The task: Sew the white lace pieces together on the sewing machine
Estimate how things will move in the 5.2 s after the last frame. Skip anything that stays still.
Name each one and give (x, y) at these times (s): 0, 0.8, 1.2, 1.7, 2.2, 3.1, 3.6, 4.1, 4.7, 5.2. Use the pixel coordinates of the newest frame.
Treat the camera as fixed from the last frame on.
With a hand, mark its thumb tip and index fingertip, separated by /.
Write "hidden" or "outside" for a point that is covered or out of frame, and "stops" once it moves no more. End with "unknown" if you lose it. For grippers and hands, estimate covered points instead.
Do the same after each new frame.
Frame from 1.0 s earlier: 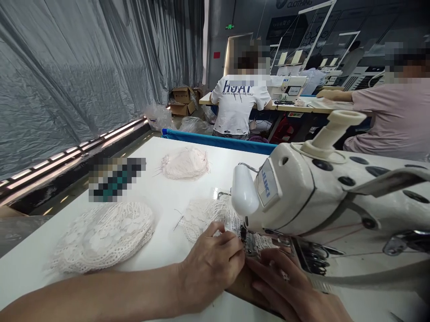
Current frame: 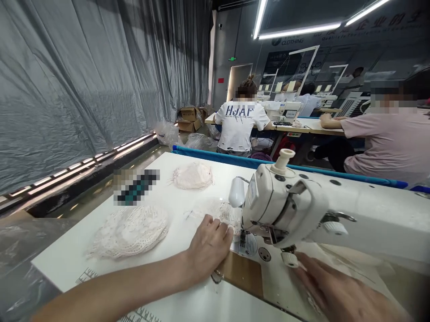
white lace piece with sheer mesh lining: (225, 222) (246, 296) (256, 274) (261, 269) (258, 255) (258, 256) (256, 253) (257, 254) (256, 252) (255, 249)
left hand: (220, 235)/(231, 232) (221, 261)/(234, 273) (227, 260)/(234, 265) (235, 256)/(244, 256) (229, 251)/(239, 259) (238, 263)/(237, 272) (235, 264)/(236, 271) (228, 263)/(236, 271) (231, 262)/(246, 261) (231, 251)/(245, 249)
right hand: (294, 266)/(292, 262) (252, 284)/(243, 272) (262, 265)/(247, 251) (267, 261)/(249, 245) (262, 275)/(250, 269) (247, 294)/(240, 275) (250, 297)/(245, 266) (247, 313)/(241, 274) (251, 297)/(246, 275) (253, 272)/(251, 248)

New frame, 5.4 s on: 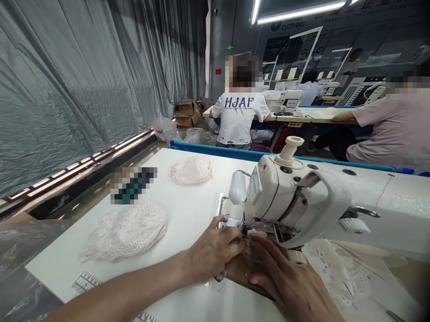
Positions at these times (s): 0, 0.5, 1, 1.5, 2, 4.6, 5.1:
white lace piece with sheer mesh lining: (255, 241) (261, 245) (261, 241) (254, 255) hidden hidden hidden
left hand: (233, 245)/(248, 244) (232, 244)/(248, 242) (226, 239)/(236, 244) (231, 267)/(246, 240) unknown
right hand: (254, 270)/(250, 241) (255, 296)/(252, 261) (253, 280)/(251, 252) (269, 274)/(260, 272) unknown

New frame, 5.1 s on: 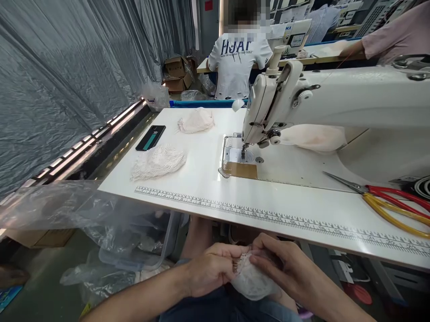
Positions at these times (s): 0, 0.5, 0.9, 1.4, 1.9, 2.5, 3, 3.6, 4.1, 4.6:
white lace piece with sheer mesh lining: (251, 276) (247, 272) (253, 286) (246, 285) (244, 280) (241, 281) (213, 275) (203, 262) (203, 265) (205, 266)
left hand: (240, 283)/(272, 260) (246, 260)/(254, 254) (239, 272)/(249, 270) (240, 272)/(243, 276) (243, 287)/(244, 277) (233, 286)/(230, 279) (201, 275)/(192, 266) (181, 263)/(174, 256) (179, 267)/(173, 259) (176, 264)/(175, 258)
right hand: (251, 254)/(259, 264) (254, 263)/(263, 271) (265, 281)/(276, 296) (260, 312)/(243, 258) (250, 287)/(259, 290) (257, 292)/(262, 294) (252, 286)/(236, 249) (226, 262)/(231, 267) (226, 261)/(224, 270) (224, 263)/(221, 261)

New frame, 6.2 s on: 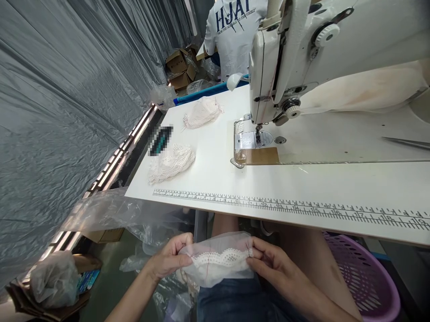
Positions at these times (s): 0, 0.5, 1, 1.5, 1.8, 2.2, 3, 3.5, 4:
white lace piece with sheer mesh lining: (217, 259) (220, 264) (229, 276) (228, 280) (227, 280) (227, 275) (227, 275) stops
left hand: (192, 259)/(185, 255) (193, 261)/(187, 259) (200, 276)/(206, 274) (200, 277)/(211, 270) (200, 276)/(210, 266) (200, 271)/(210, 263) (198, 275)/(204, 271) (195, 270)/(200, 266) (193, 272)/(199, 268)
right hand: (242, 259)/(236, 256) (245, 263)/(232, 263) (260, 271)/(243, 275) (261, 275)/(239, 269) (261, 270)/(238, 270) (261, 294)/(235, 267) (250, 274)/(246, 288) (251, 284)/(235, 276) (253, 281)/(235, 276)

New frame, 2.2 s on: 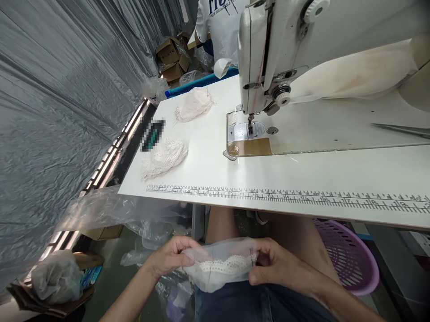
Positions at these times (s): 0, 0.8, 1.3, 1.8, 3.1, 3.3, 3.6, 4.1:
white lace piece with sheer mesh lining: (220, 265) (220, 264) (219, 267) (217, 265) (247, 276) (251, 276) (244, 274) (251, 273)
left hand: (194, 262)/(204, 255) (192, 266)/(199, 262) (189, 261)/(195, 258) (188, 264)/(194, 260) (248, 297)/(243, 282) (254, 288)/(248, 284) (252, 285)/(236, 285) (255, 275)/(245, 276)
right hand: (251, 281)/(228, 257) (242, 263)/(239, 275) (242, 271)/(229, 265) (244, 269)/(228, 265) (248, 264)/(238, 264) (257, 277)/(247, 262) (248, 265)/(253, 278) (254, 263)/(257, 279)

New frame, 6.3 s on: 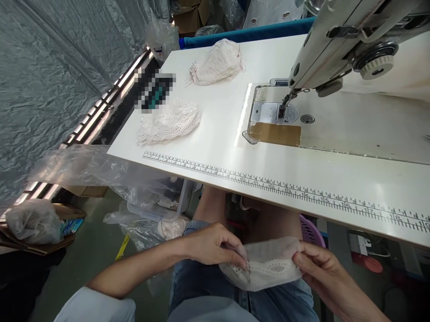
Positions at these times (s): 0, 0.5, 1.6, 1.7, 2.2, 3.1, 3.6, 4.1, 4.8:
white lace piece with sheer mesh lining: (265, 265) (248, 278) (252, 273) (252, 275) (256, 273) (255, 273) (249, 268) (251, 264) (255, 264)
left hand: (251, 266)/(251, 268) (252, 278)/(251, 279) (246, 279)/(242, 273) (242, 276)/(241, 273) (251, 280)/(249, 272) (246, 280)/(244, 269) (241, 272)/(246, 251) (254, 277)/(246, 266) (254, 276)/(245, 263)
right hand: (291, 253)/(281, 257) (260, 280)/(258, 282) (260, 284)/(279, 291) (261, 285)/(284, 294) (261, 294)/(268, 291) (264, 286)/(274, 292) (259, 280)/(266, 287) (257, 280)/(270, 289) (265, 286)/(274, 289)

